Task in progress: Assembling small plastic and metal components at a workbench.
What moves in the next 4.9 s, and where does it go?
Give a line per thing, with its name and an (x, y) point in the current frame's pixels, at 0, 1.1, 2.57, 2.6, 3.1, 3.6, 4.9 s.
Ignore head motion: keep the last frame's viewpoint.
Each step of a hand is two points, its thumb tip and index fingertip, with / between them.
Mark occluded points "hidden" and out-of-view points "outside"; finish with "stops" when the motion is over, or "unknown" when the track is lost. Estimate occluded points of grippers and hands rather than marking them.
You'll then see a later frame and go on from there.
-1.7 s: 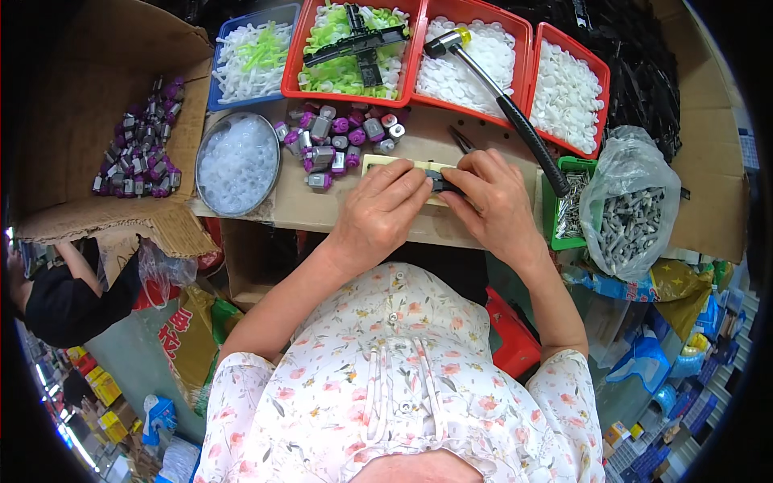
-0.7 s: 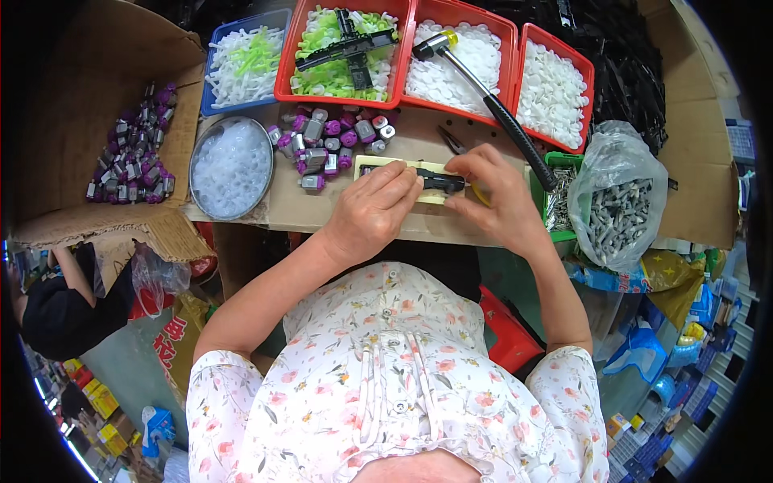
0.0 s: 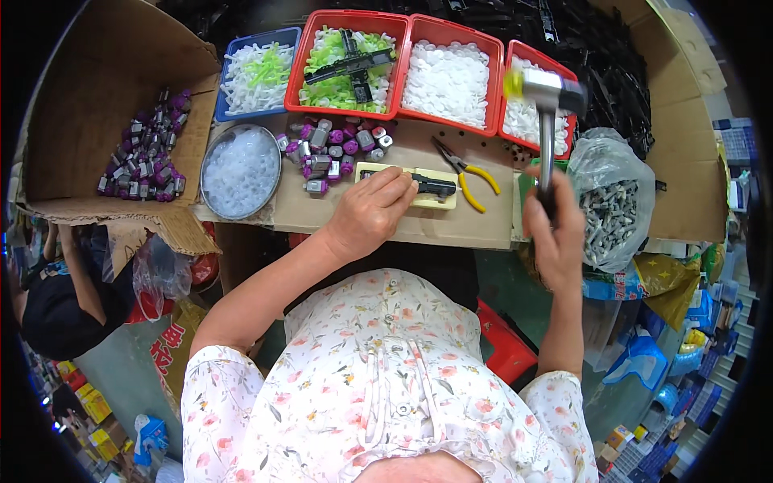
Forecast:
hammer with yellow tip and black grip: (546, 151) (482, 214) (466, 213) (466, 211) (490, 201) (490, 212) (492, 220)
left hand: (399, 199)/(413, 184) (401, 199)/(415, 185) (422, 218)/(423, 198) (421, 218)/(423, 197) (420, 220)/(423, 200) (403, 209)/(409, 192) (406, 197)/(411, 184)
right hand: (533, 198)/(531, 171) (496, 233)/(497, 205) (485, 218)/(482, 183) (480, 217)/(474, 183) (480, 217)/(479, 185) (495, 228)/(493, 195) (494, 230)/(494, 202)

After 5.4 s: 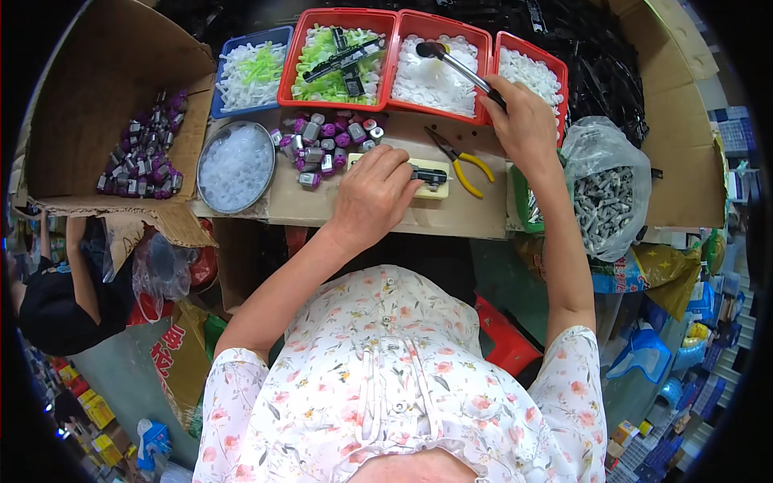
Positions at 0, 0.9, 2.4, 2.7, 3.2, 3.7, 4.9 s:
hammer with yellow tip and black grip: (490, 93) (466, 101) stops
yellow-handled pliers: (459, 159) (467, 171) (470, 188) (471, 203) (461, 200) (461, 227) (454, 159)
assembled black plastic gearbox: (412, 174) (417, 176) (413, 175) (416, 184) (398, 184) (402, 222) hidden
left hand: (415, 183)/(411, 168) (413, 180)/(417, 174) (428, 192)/(427, 161) (435, 203)/(439, 170) (417, 195)/(416, 169) (397, 225)/(410, 233) (325, 80)/(319, 69)
right hand: (488, 97)/(490, 78) (474, 187)/(479, 178) (487, 213)/(479, 189) (481, 225)/(477, 207) (476, 223)/(469, 211) (468, 236)/(473, 232) (462, 192)/(465, 165)

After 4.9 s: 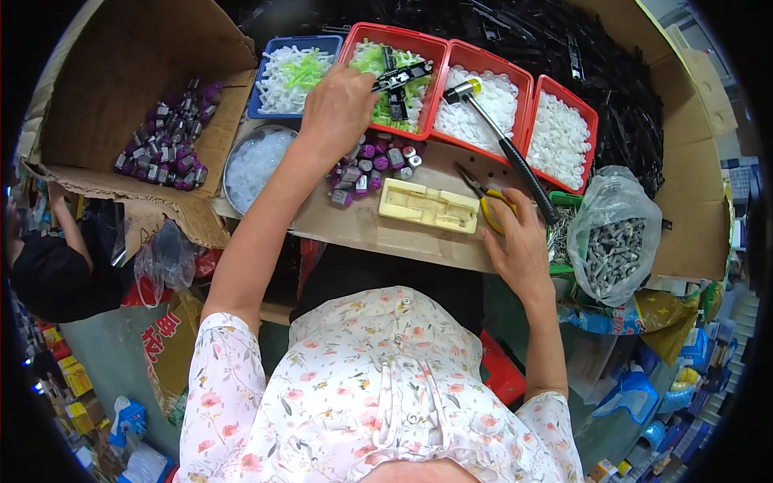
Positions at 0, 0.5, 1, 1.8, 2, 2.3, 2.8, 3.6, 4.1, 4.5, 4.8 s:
long black plastic housing: (393, 78) (447, 155) (416, 198) (414, 199) (424, 202) stops
small silver motor with purple cap: hidden hidden hidden hidden hidden (418, 165) (421, 178) (405, 195) stops
left hand: (372, 97)/(367, 84) (436, 219)/(434, 188) (400, 218)/(398, 198) (397, 221)/(403, 200) (384, 187)/(402, 162) (381, 181)/(401, 154) (412, 189)/(413, 169) (396, 214)/(399, 193) (392, 219)/(394, 196) (386, 151)/(387, 136) (379, 106)/(380, 101)
right hand: (488, 229)/(494, 203) (439, 185)/(445, 160) (449, 215)/(436, 187) (437, 200)/(439, 184) (419, 173)/(416, 164) (436, 163)/(436, 156) (437, 179)/(436, 165) (413, 205)/(415, 187) (422, 216)/(422, 197) (562, 243)/(564, 241) (558, 241)/(562, 239)

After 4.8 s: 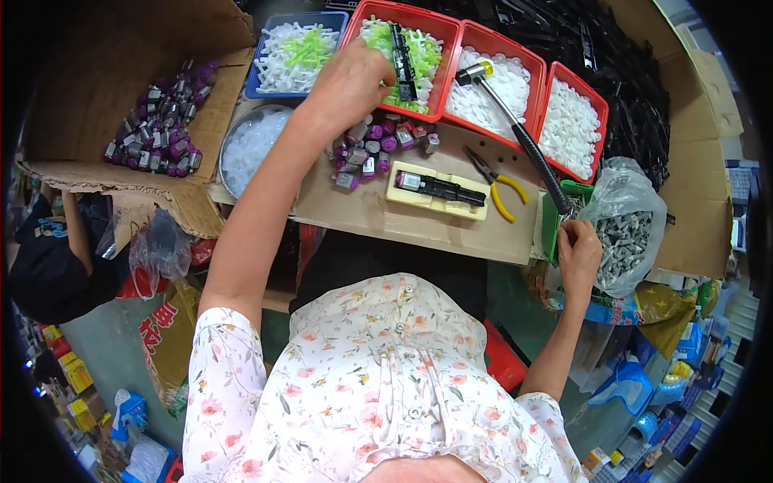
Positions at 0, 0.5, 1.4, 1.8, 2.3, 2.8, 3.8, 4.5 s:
small green plastic gear: hidden (362, 66) (443, 167) (446, 170) (440, 170) (450, 179) (430, 195) (422, 184)
thin metal axle pin: hidden (566, 219) (440, 181) (443, 181) (438, 184) (450, 185) (432, 196) (424, 185)
left hand: (382, 86)/(383, 81) (384, 71)/(382, 63) (436, 163)/(435, 158) (439, 168)/(435, 162) (432, 168)/(431, 162) (437, 173)/(440, 166) (431, 214)/(434, 182) (418, 215)/(419, 192)
right hand: (564, 228)/(568, 226) (566, 220)/(566, 219) (441, 190)/(442, 196) (445, 193)/(446, 196) (439, 197)/(440, 199) (448, 189)/(447, 196) (436, 200)/(440, 192) (438, 188)/(437, 176)

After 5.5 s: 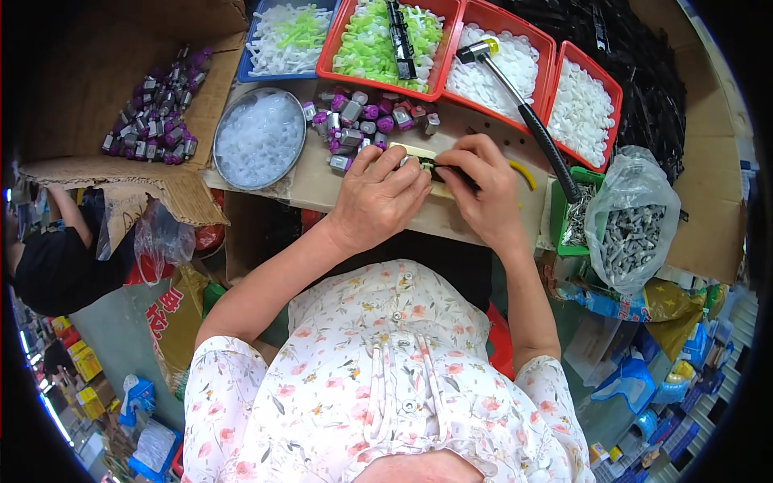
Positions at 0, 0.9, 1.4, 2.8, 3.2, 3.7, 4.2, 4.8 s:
small white plastic gear: hidden hidden hidden (493, 184) (489, 183) (467, 181) (449, 184) (432, 174)
thin metal axle pin: hidden hidden hidden (498, 188) (484, 183) (465, 180) (447, 181) (435, 175)
left hand: (420, 188)/(424, 173) (458, 70)/(458, 69) (471, 72)/(468, 68) (483, 180)/(485, 175) (472, 180)/(479, 174) (456, 181)/(464, 169) (446, 200)/(452, 169) (419, 200)/(426, 177)
right hand: (446, 172)/(446, 159) (573, 212)/(575, 210) (570, 211)/(573, 208) (500, 193)/(509, 191) (495, 180)/(494, 179) (475, 181)/(473, 177) (457, 188)/(462, 182) (448, 177)/(447, 169)

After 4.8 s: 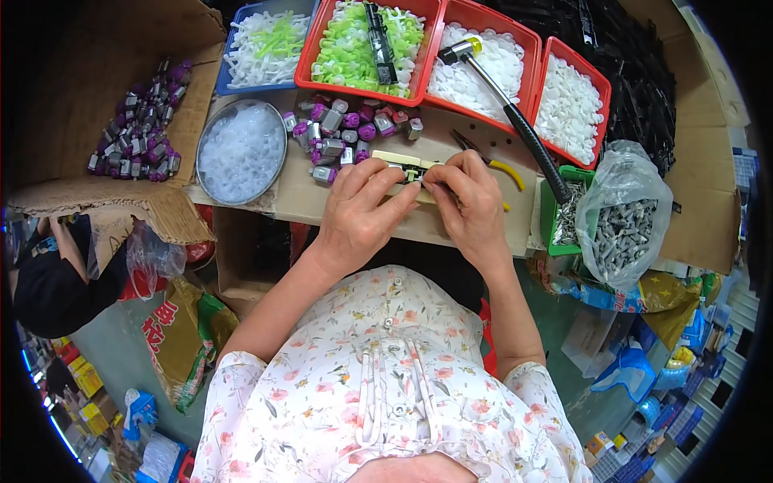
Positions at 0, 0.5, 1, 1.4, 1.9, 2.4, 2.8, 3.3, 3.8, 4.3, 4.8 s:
small white plastic gear: hidden hidden hidden hidden hidden hidden hidden hidden hidden (537, 147) (500, 176)
thin metal axle pin: hidden hidden hidden hidden hidden hidden hidden (562, 208) (564, 207) (552, 176) (505, 174)
left hand: (407, 207)/(412, 184) (397, 209)/(413, 188) (404, 209)/(415, 189) (405, 208)/(414, 190) (412, 201)/(419, 187) (416, 194)/(418, 182) (502, 96)/(503, 84) (574, 50)/(577, 39) (546, 109)/(553, 106) (535, 145)/(539, 135) (490, 177)/(501, 161)
right hand: (435, 182)/(434, 174) (431, 183)/(433, 176) (432, 190)/(433, 182) (435, 184)/(434, 175) (440, 193)/(430, 177) (576, 206)/(578, 197) (563, 205)/(567, 205) (566, 211)/(572, 212) (568, 210)/(575, 210) (563, 181)/(566, 180) (506, 180)/(515, 177)

